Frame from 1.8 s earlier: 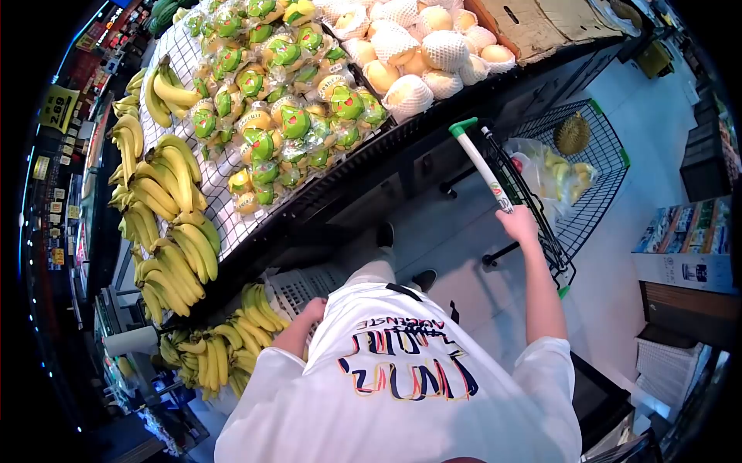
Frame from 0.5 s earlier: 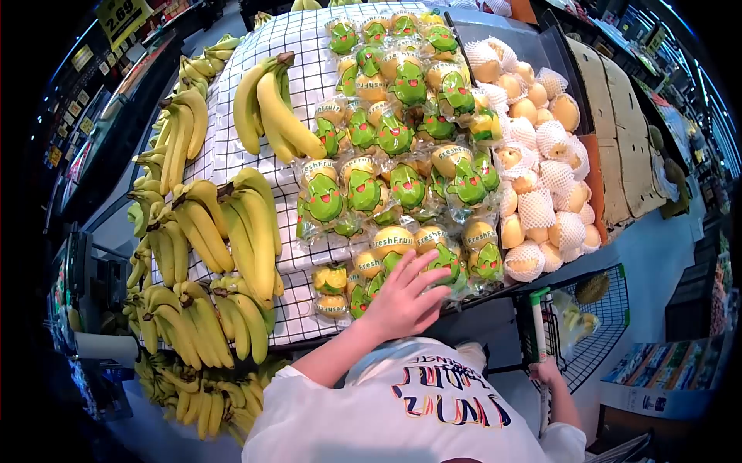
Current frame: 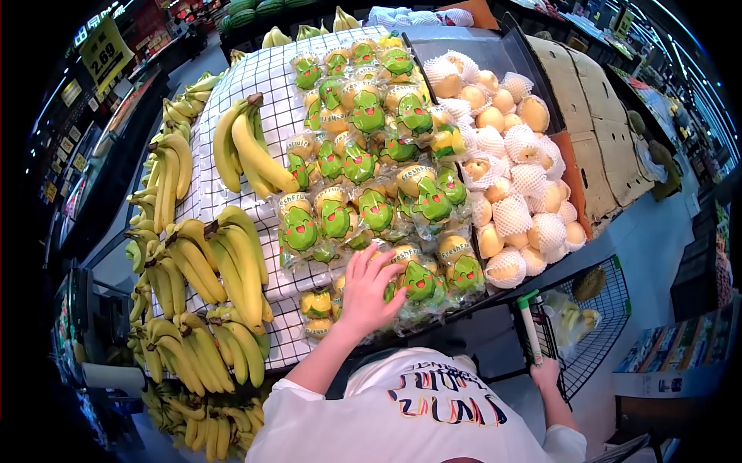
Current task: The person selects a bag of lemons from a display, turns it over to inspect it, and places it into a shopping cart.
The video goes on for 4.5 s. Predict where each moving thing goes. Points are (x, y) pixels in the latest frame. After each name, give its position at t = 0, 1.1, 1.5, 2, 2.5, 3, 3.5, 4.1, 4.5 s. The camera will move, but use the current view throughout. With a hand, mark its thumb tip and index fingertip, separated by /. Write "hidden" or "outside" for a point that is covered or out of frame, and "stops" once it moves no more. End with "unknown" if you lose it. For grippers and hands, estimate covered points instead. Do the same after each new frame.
bag of lemons with green cartoon print: (425, 193) (425, 193) (400, 188) (345, 253) (428, 295) (443, 316) (440, 307) (465, 309) (454, 304)
black wire shopping cart with green trim: (577, 318) (573, 328) (568, 332) (567, 329) (560, 334) stops
left hand: (402, 287)/(399, 266) (432, 224)/(435, 181) (403, 204)/(400, 170) (300, 261)/(340, 234) (405, 342)/(432, 275) (425, 342)/(443, 308) (423, 344)/(444, 306) (448, 338)/(452, 333) (440, 335)/(441, 341)
right hand: (534, 366)/(538, 366) (527, 371)/(532, 372) (514, 377)/(519, 376) (519, 371)/(526, 373) (483, 318)/(469, 310) (492, 311)/(487, 327) (490, 314)/(470, 307) (479, 319)/(475, 300) (474, 316)/(462, 298)

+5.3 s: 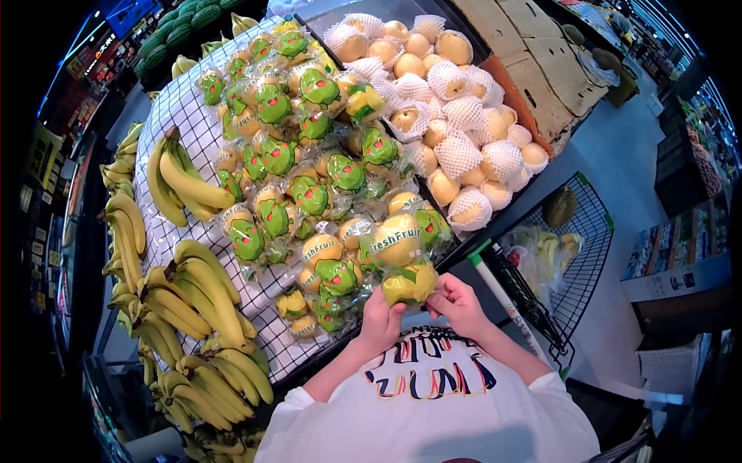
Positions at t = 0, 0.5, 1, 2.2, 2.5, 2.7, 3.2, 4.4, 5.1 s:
bag of lemons with green cartoon print: (402, 259) (400, 261) (395, 261) (384, 265) stops
right hand: (429, 296)/(425, 293) (427, 296)/(430, 301) (429, 293)/(427, 290) (578, 433)/(599, 388) (557, 428)/(574, 374) (550, 428)/(565, 378) (550, 429)/(561, 388) (473, 312)/(488, 279) (463, 296)/(474, 278)

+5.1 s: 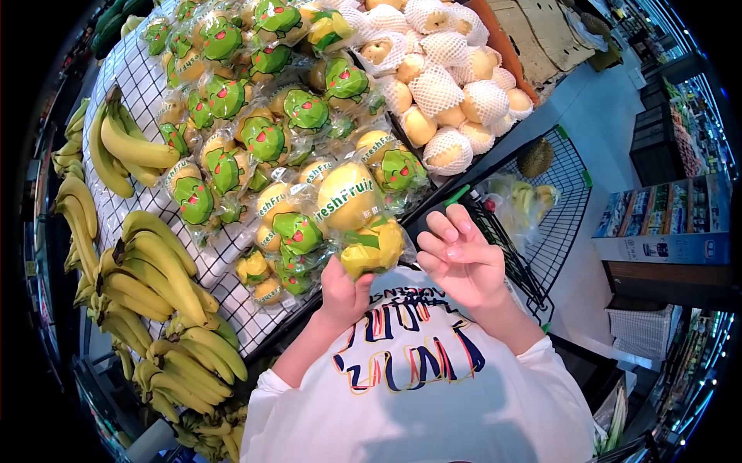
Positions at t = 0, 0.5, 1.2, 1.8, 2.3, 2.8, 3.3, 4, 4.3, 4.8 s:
bag of lemons with green cartoon print: (358, 218) (407, 229) (461, 251) (460, 255) (457, 255) (450, 255) (379, 240) (407, 167) (357, 161) (365, 138)
left hand: (374, 271)/(378, 252) (397, 285)/(383, 275) (376, 247)/(381, 241) (399, 266)/(398, 257) (399, 263)/(395, 265) (388, 256)/(386, 248) (386, 257)/(381, 225) (342, 243)/(342, 220) (338, 230)/(334, 207) (336, 227)/(333, 208)
right hand: (455, 255)/(468, 233) (420, 242)/(427, 187) (489, 209)/(428, 214) (486, 211)/(423, 219) (481, 212)/(418, 221) (477, 211)/(410, 215) (416, 243)/(405, 207) (392, 192)/(415, 148) (350, 189)/(357, 142) (362, 150)/(370, 116)

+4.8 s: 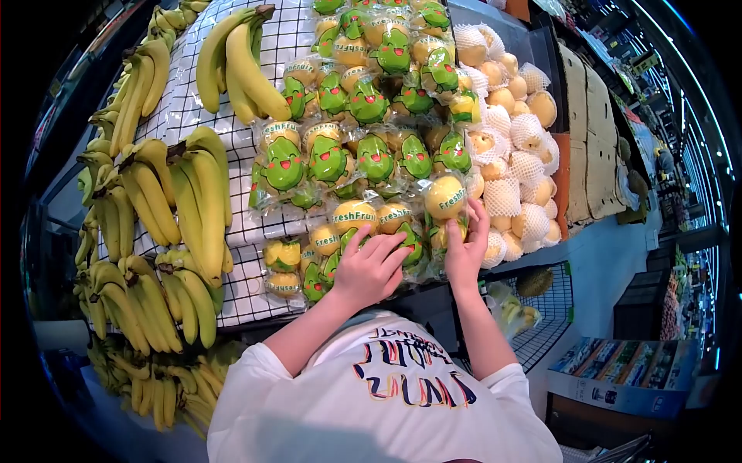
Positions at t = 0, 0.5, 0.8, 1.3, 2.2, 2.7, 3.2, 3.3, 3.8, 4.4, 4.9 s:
bag of lemons with green cartoon print: (446, 208) (430, 142) (425, 141) (430, 144) (432, 150) stops
black wire shopping cart with green trim: (527, 315) (527, 315) (527, 315) (527, 315) (527, 315) (539, 332) (539, 348) (539, 348) (529, 344) (517, 331) (564, 301)
left hand: (398, 265)/(407, 250) (397, 266)/(406, 250) (401, 266)/(410, 251) (400, 270)/(411, 255) (402, 266)/(411, 250) (413, 274)/(423, 254) (379, 363)/(370, 374) (364, 376)/(357, 384) (347, 338)/(341, 325) (390, 262)/(392, 236) (396, 260)/(401, 239)
right hand: (450, 219)/(467, 197) (418, 154)/(444, 124) (419, 161)/(444, 122) (422, 173)/(449, 135) (456, 284)/(473, 270) (461, 336)/(470, 334) (463, 340)/(468, 336) (463, 339)/(470, 334) (467, 339)/(476, 328) (465, 336)/(482, 321) (494, 139)/(514, 113)

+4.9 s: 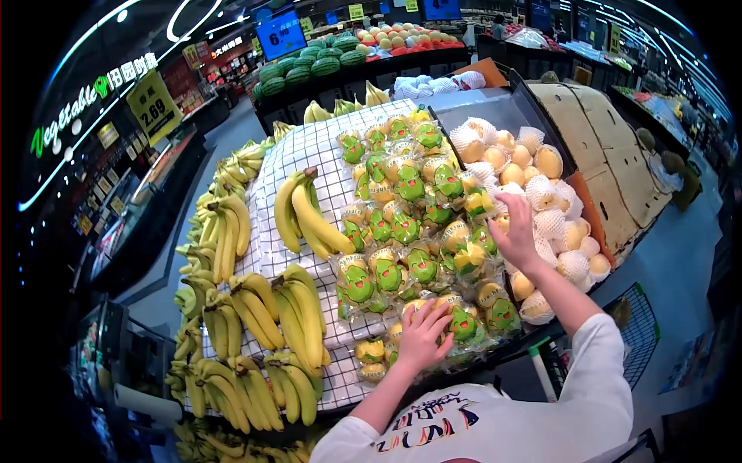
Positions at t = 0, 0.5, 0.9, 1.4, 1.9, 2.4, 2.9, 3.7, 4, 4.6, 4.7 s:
bag of lemons with green cartoon print: (429, 134) (426, 130) (433, 126) (513, 155) (535, 230) (534, 271) (539, 291) (529, 310) (544, 319) (560, 323) (559, 323)
left hand: (451, 334)/(450, 318) (452, 334)/(450, 318) (452, 332)/(450, 316) (453, 332)/(450, 318) (459, 328)/(452, 318) (452, 330)/(449, 317) (523, 321)/(508, 316) (526, 340)/(519, 337) (534, 352)/(525, 354) (545, 352)/(534, 354) (545, 351)/(533, 353)
right hand: (494, 222)/(499, 196) (416, 136)/(434, 122) (426, 129)/(442, 119) (527, 147)/(502, 141) (535, 224)/(516, 216) (548, 250)/(512, 261) (565, 268)/(530, 270) (561, 288)/(535, 287) (570, 289)/(554, 287) (574, 291)/(575, 293) (573, 290)/(574, 292)

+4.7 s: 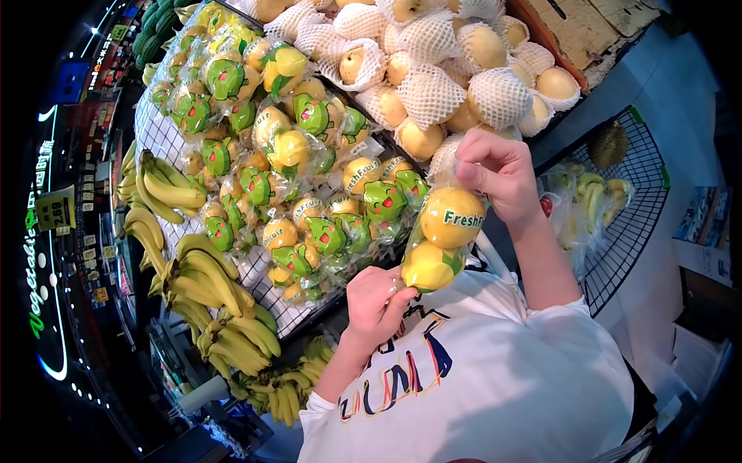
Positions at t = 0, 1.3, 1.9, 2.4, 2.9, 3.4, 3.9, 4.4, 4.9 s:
bag of lemons with green cartoon print: (442, 237) (412, 220) (417, 214) (422, 217) (407, 214) (364, 249) (362, 255) (409, 211) (333, 85)
left hand: (417, 291)/(407, 287) (366, 286)/(365, 286) (384, 285)/(382, 282) (390, 273)/(402, 264) (378, 264)/(373, 228) (372, 280)/(386, 233) (379, 294)/(383, 235) (386, 286)/(358, 234) (341, 255)/(310, 227)
right hand: (457, 174)/(463, 175) (470, 173)/(415, 143) (449, 211)/(397, 186) (456, 220)/(402, 185) (424, 209)/(403, 182) (399, 218)/(392, 222) (398, 231)/(390, 218) (428, 202)/(385, 192) (357, 70)/(322, 92)

